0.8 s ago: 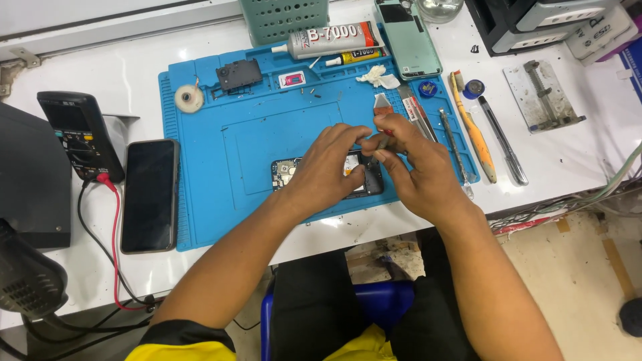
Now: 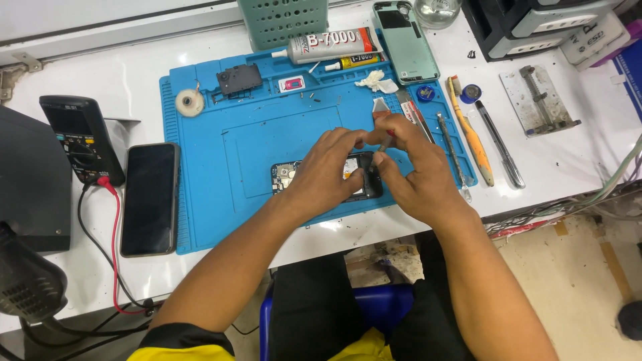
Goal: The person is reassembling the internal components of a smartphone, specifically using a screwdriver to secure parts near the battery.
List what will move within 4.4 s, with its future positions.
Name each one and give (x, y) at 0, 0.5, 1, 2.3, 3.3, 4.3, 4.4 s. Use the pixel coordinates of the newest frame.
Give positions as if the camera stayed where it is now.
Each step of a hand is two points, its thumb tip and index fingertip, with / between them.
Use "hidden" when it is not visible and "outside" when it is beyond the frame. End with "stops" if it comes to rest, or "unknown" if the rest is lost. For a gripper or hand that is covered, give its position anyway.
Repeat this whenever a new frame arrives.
right hand: (376, 152)/(376, 122) (366, 155)/(375, 121) (376, 154)/(372, 121) (364, 154)/(372, 125) (380, 155)/(390, 120) (380, 156)/(380, 122) (373, 159)/(376, 126)

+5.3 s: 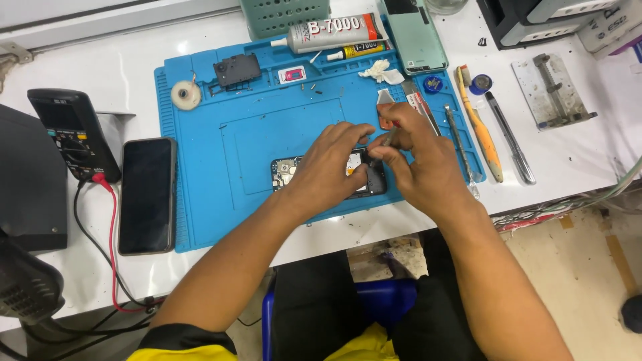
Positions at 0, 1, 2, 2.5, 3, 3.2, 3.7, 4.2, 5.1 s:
metal precision screwdriver with red cap: (386, 141) (388, 138) (388, 140) (382, 142) (385, 147) (376, 147) (382, 144) (392, 140) (463, 116)
left hand: (361, 169)/(373, 130) (363, 167)/(374, 131) (368, 167)/(375, 130) (368, 167)/(374, 129) (367, 169)/(375, 132) (366, 170)/(377, 136) (367, 169)/(375, 134) (365, 167)/(375, 131) (359, 153)/(371, 122)
right hand: (375, 149)/(381, 112) (377, 151)/(381, 113) (381, 154)/(382, 115) (373, 151)/(375, 115) (387, 155)/(382, 127) (383, 154)/(369, 123) (383, 153)/(380, 121) (391, 152)/(392, 112) (454, 120)/(512, 76)

